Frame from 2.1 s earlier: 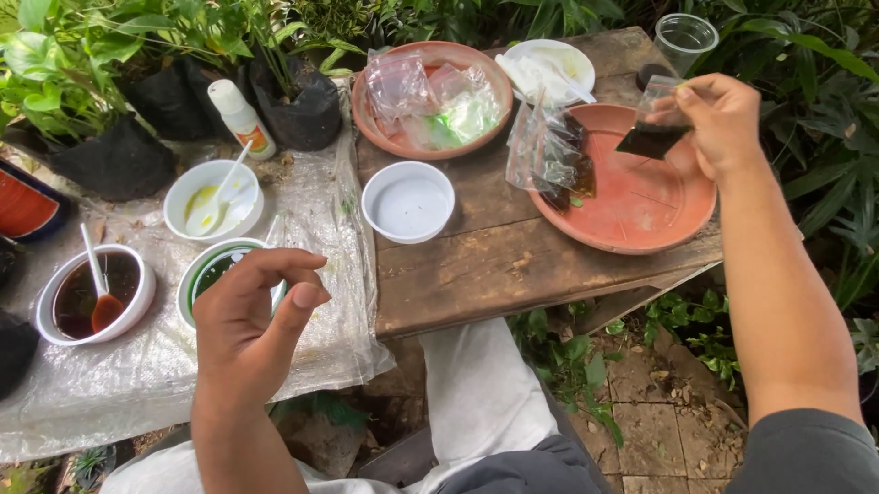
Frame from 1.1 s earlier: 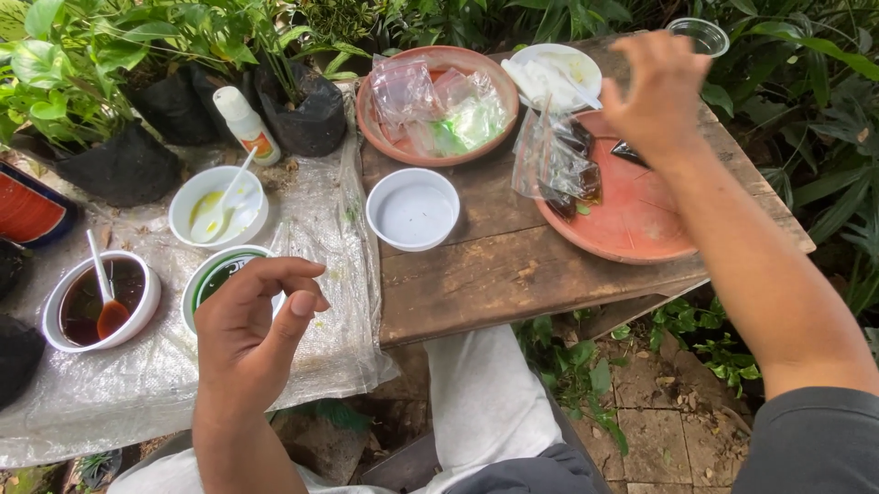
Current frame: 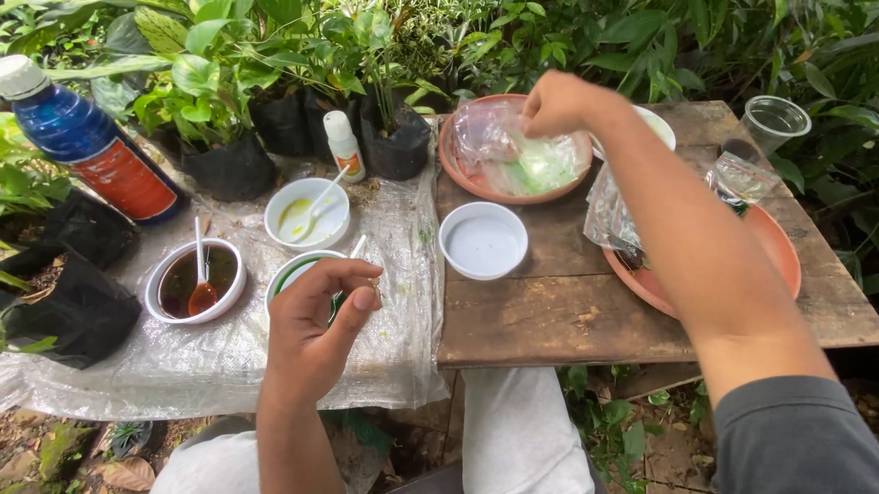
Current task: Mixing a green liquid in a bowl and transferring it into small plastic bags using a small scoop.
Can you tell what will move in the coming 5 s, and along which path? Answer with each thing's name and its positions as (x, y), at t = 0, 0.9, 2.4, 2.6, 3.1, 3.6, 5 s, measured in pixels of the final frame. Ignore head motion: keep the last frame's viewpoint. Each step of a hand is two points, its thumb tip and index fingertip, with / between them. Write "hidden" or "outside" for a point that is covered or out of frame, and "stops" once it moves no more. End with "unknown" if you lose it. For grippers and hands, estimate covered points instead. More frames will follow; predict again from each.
small clear zip bag: (529, 148) (288, 297) (282, 275) (278, 276) (292, 273) (295, 267) (304, 261)
left hand: (368, 290)/(377, 277) (296, 295)/(275, 265) (244, 265)/(254, 264) (256, 258)/(259, 259) (255, 239)/(267, 253) (253, 231)/(255, 269) (253, 231)/(263, 272)
right hand: (536, 137)/(546, 127) (297, 262)/(238, 224) (292, 260)/(266, 268) (284, 256)/(258, 269) (295, 254)/(283, 264) (308, 283)/(300, 280) (316, 292)/(317, 269)

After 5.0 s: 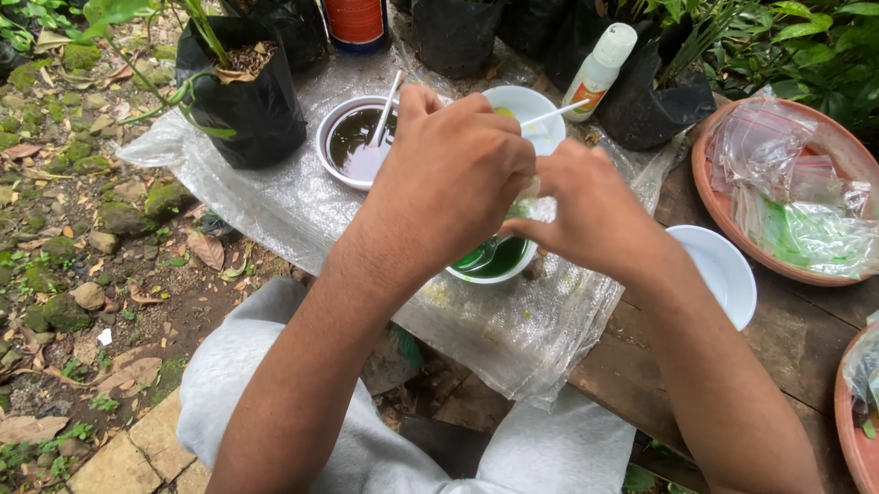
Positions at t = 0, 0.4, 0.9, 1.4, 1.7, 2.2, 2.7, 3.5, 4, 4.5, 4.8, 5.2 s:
small clear zip bag: (522, 206) (534, 213) (534, 205) (513, 188) (478, 182) (500, 248) (479, 232) (425, 203) (428, 204) (421, 205) stops
clear plastic spoon: (492, 246) (492, 246) (492, 246) (492, 246) (492, 246) (492, 246) (492, 246) (492, 246) (507, 234) (512, 227) (516, 225) (523, 219)
left hand: (512, 148)/(492, 203) (516, 175)/(506, 214) (524, 162)/(511, 212) (517, 163)/(500, 179) (438, 108)/(436, 122) (503, 288)/(497, 183) (511, 280)/(473, 193) (469, 246)/(409, 196) (467, 258)/(406, 191) (458, 242)/(404, 191) (455, 252)/(407, 194) (443, 251)/(411, 192)
right hand: (498, 238)/(509, 211) (511, 225)/(537, 208) (519, 212)/(544, 221) (515, 206)/(520, 211) (518, 180)/(525, 124) (490, 233)/(492, 126) (487, 229)/(506, 117) (551, 228)/(554, 211) (558, 227)/(547, 233) (557, 229)/(557, 232) (570, 219)/(565, 227) (582, 208)/(574, 213)

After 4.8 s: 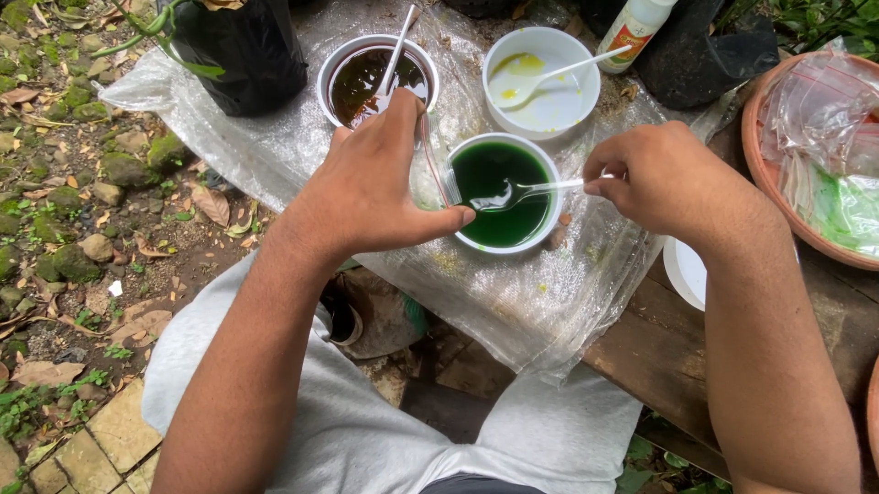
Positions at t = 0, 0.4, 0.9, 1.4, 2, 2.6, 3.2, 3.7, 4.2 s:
small clear zip bag: (434, 167) (435, 167) (436, 169) (449, 182) (465, 187) (482, 183) (469, 177) (457, 174) (445, 165)
clear plastic spoon: (541, 188) (549, 181) (565, 163) (549, 160) (521, 176) (498, 188) (516, 172) (555, 162) (564, 164)
left hand: (470, 216)/(418, 148) (457, 214)/(423, 145) (461, 212)/(420, 161) (472, 231)/(437, 165) (484, 232)/(457, 163) (504, 219)/(474, 160) (481, 204)/(460, 156) (469, 201)/(445, 154) (449, 196)/(427, 152)
right hand: (600, 183)/(593, 192) (615, 171)/(604, 177) (627, 158)/(621, 154) (614, 157)/(608, 147) (580, 174)/(571, 163) (516, 197)/(518, 182) (557, 185)/(565, 160) (631, 173)/(626, 157) (645, 161)/(634, 170)

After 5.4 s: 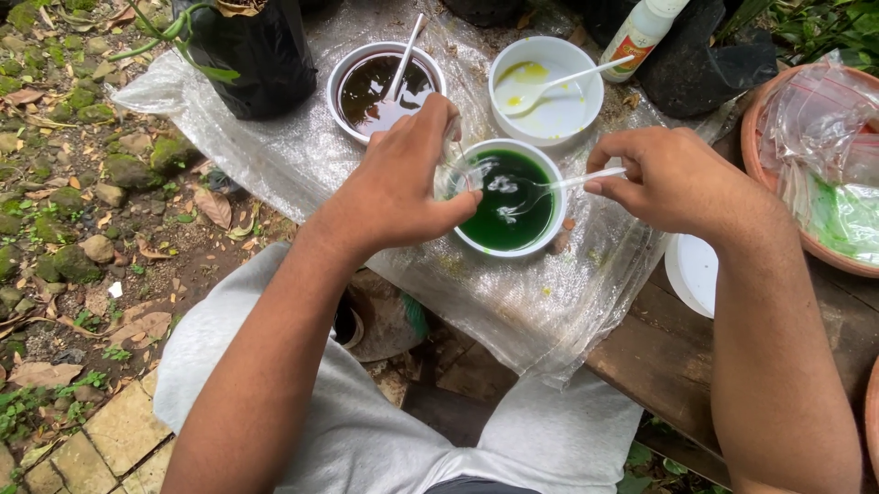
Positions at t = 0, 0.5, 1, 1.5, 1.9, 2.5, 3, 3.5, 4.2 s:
small clear zip bag: (457, 170) (450, 176) (458, 172) (475, 182) (485, 180) (495, 175) (481, 171) (448, 178) (453, 165)
clear plastic spoon: (560, 184) (563, 177) (572, 166) (579, 148) (539, 168) (513, 188) (632, 131) (567, 180) (566, 181)
left hand: (473, 201)/(454, 153) (449, 219)/(447, 178) (489, 220)/(450, 173) (502, 226)/(463, 165) (505, 211)/(479, 158) (517, 202)/(487, 160) (508, 196)/(477, 162) (470, 213)/(450, 168) (478, 195)/(456, 147)
right hand: (590, 188)/(595, 182) (594, 179)/(596, 176) (606, 166)/(606, 165) (628, 151)/(630, 146) (574, 176)/(573, 151) (515, 205)/(511, 184) (710, 116)/(692, 100) (627, 174)/(613, 169) (626, 180)/(610, 173)

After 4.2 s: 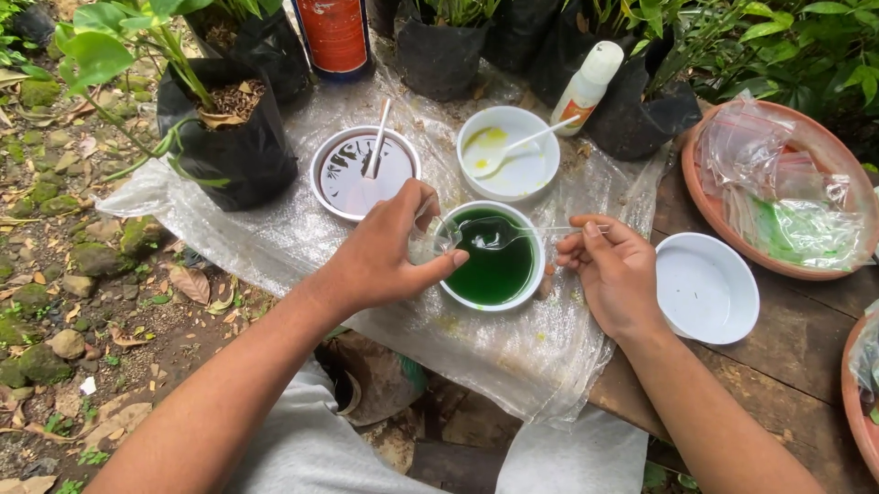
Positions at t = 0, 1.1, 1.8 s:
small clear zip bag: (433, 236) (448, 256) (431, 252)
clear plastic spoon: (536, 231) (490, 260) (528, 259)
left hand: (459, 260)/(433, 219) (470, 280)/(451, 240) (463, 271)/(433, 238)
right hand: (588, 224)/(573, 219) (525, 267)/(509, 258) (578, 299)/(604, 251)

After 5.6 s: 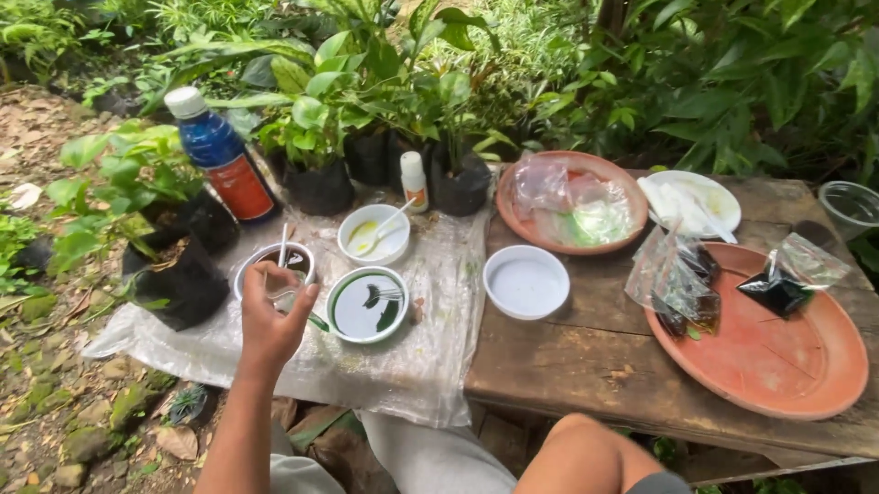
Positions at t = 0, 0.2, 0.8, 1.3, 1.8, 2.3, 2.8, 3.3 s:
small clear zip bag: (294, 302) (283, 308) (309, 301) (323, 296) (323, 299) (327, 298) stops
clear plastic spoon: (385, 295) (385, 295) (390, 289) (399, 273) (398, 276) (388, 262) (369, 282) (359, 277)
left hand: (316, 285)/(284, 275) (305, 293)/(274, 283) (334, 309)/(300, 285) (339, 307)/(315, 287) (343, 307)/(313, 293) (345, 310)/(315, 295) (354, 314)/(333, 294) (349, 308)/(327, 290)

